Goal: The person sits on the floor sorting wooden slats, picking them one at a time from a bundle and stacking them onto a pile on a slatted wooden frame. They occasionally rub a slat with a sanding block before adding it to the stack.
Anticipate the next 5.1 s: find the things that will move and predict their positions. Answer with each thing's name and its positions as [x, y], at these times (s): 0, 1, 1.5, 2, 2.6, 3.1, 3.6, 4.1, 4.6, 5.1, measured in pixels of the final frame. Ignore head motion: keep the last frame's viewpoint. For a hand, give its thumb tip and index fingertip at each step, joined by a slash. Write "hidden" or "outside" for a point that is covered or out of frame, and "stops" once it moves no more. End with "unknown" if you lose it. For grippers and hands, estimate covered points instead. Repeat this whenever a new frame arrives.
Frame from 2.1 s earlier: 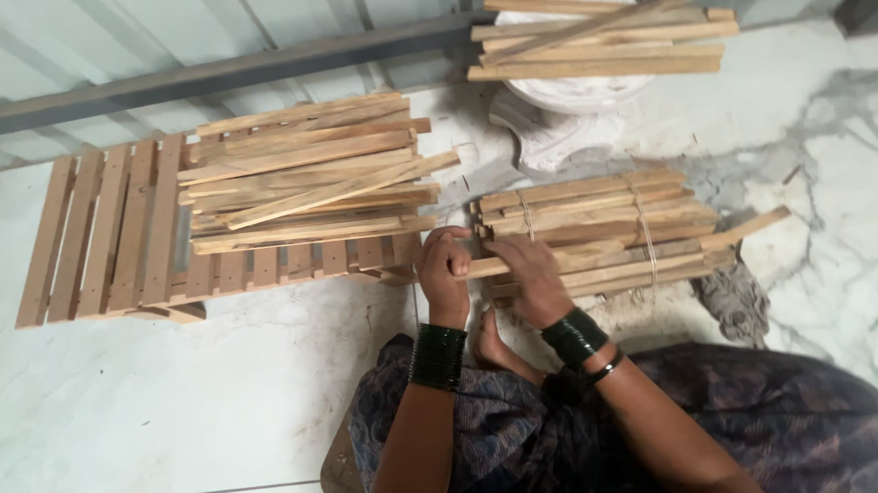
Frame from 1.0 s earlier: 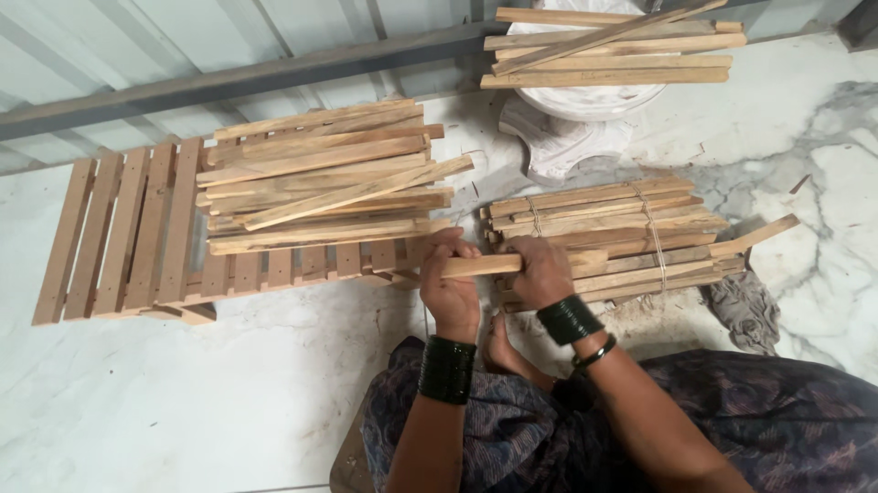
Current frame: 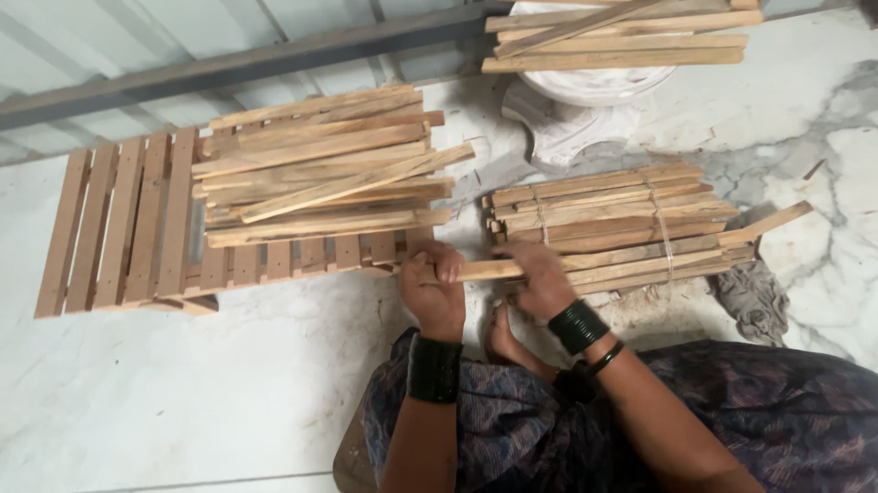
wooden slat: [505, 268] [516, 259] [520, 264] [504, 265] [511, 263] [524, 265] [505, 267] [512, 266] [513, 266] [509, 260]
left hand: [419, 255]/[440, 258] [444, 242]/[464, 244] [452, 252]/[470, 258] [429, 248]/[452, 253] [441, 243]/[462, 252] [454, 250]/[475, 258] [438, 248]/[460, 257] [448, 247]/[476, 254] [433, 244]/[434, 220] [422, 252]/[434, 230]
right hand: [512, 285]/[499, 252] [551, 264]/[527, 240] [556, 265]/[543, 243] [509, 279]/[487, 246] [535, 275]/[519, 244] [566, 263]/[548, 245] [504, 286]/[475, 251] [534, 281]/[518, 256] [563, 260]/[552, 248] [568, 264]/[552, 241]

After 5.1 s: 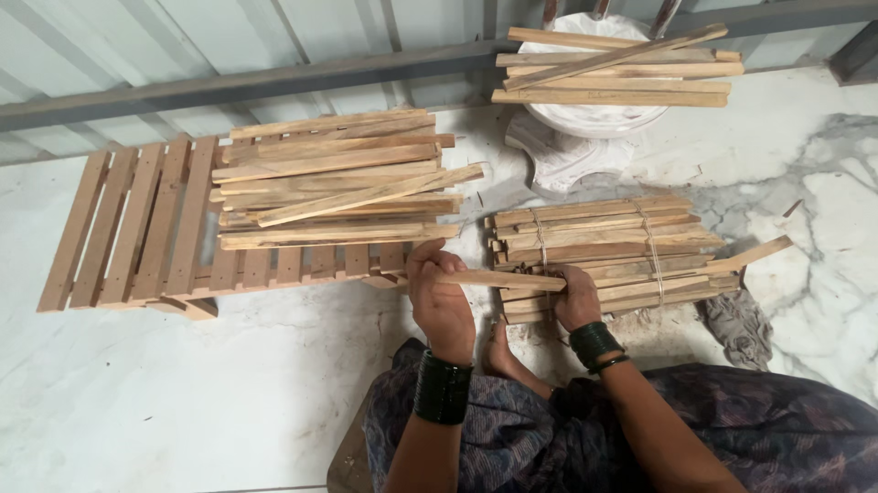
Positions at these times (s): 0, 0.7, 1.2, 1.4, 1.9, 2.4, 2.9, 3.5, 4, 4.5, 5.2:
wooden slat: [508, 279] [482, 286] [480, 285] [482, 286] [514, 291] [729, 253] [675, 263] [662, 267] [559, 269] [533, 274] [524, 275]
dark sandpaper piece: [551, 271] [514, 275] [515, 272] [503, 279] [533, 284] [612, 275] [578, 284] [605, 283] [544, 345] [521, 264] [516, 272]
left hand: [426, 266]/[438, 245] [391, 259]/[412, 267] [391, 254]/[410, 262] [394, 255]/[415, 262] [439, 268]/[484, 247] [511, 270]/[511, 247] [552, 291]/[555, 267] [554, 288]/[556, 267] [496, 263]/[495, 251] [487, 260]/[488, 240] [451, 256]/[466, 251]
right hand: [563, 288]/[548, 265] [536, 311]/[519, 267] [543, 301]/[526, 259] [516, 309]/[499, 269] [534, 294]/[527, 277] [636, 260]/[627, 241] [609, 267]/[592, 248] [647, 258]/[612, 245] [544, 330]/[532, 315] [548, 289]/[521, 256] [544, 295]/[526, 259]

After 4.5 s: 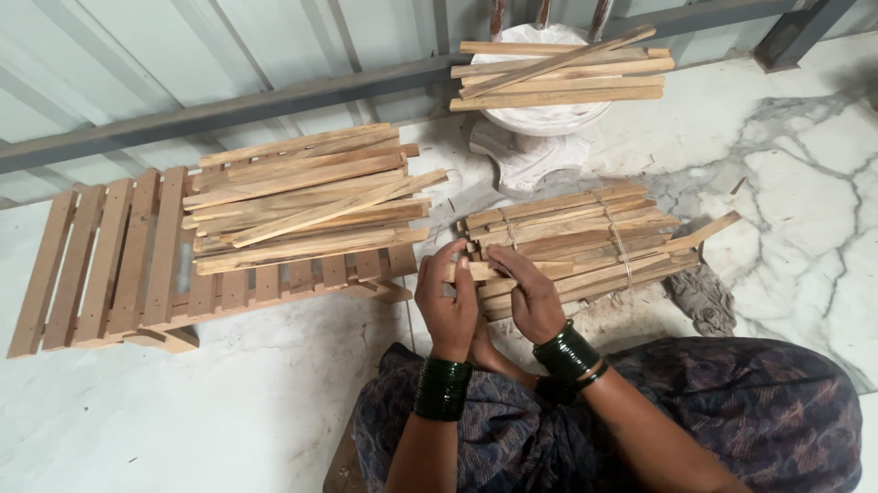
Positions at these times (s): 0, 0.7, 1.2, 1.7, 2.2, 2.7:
wooden slat: [508, 270] [500, 272] [496, 276] [480, 272] stops
dark sandpaper piece: [497, 263] [493, 271] [491, 277] [506, 281] [520, 282] [520, 275]
left hand: [462, 259]/[461, 241] [427, 260]/[442, 254] [424, 263]/[439, 261] [433, 264]/[417, 243] [433, 271]/[413, 235] [434, 260]/[421, 254]
right hand: [525, 284]/[495, 254] [522, 291]/[501, 257] [517, 300]/[494, 263] [523, 300]/[508, 267] [537, 303]/[520, 266] [529, 281]/[522, 252]

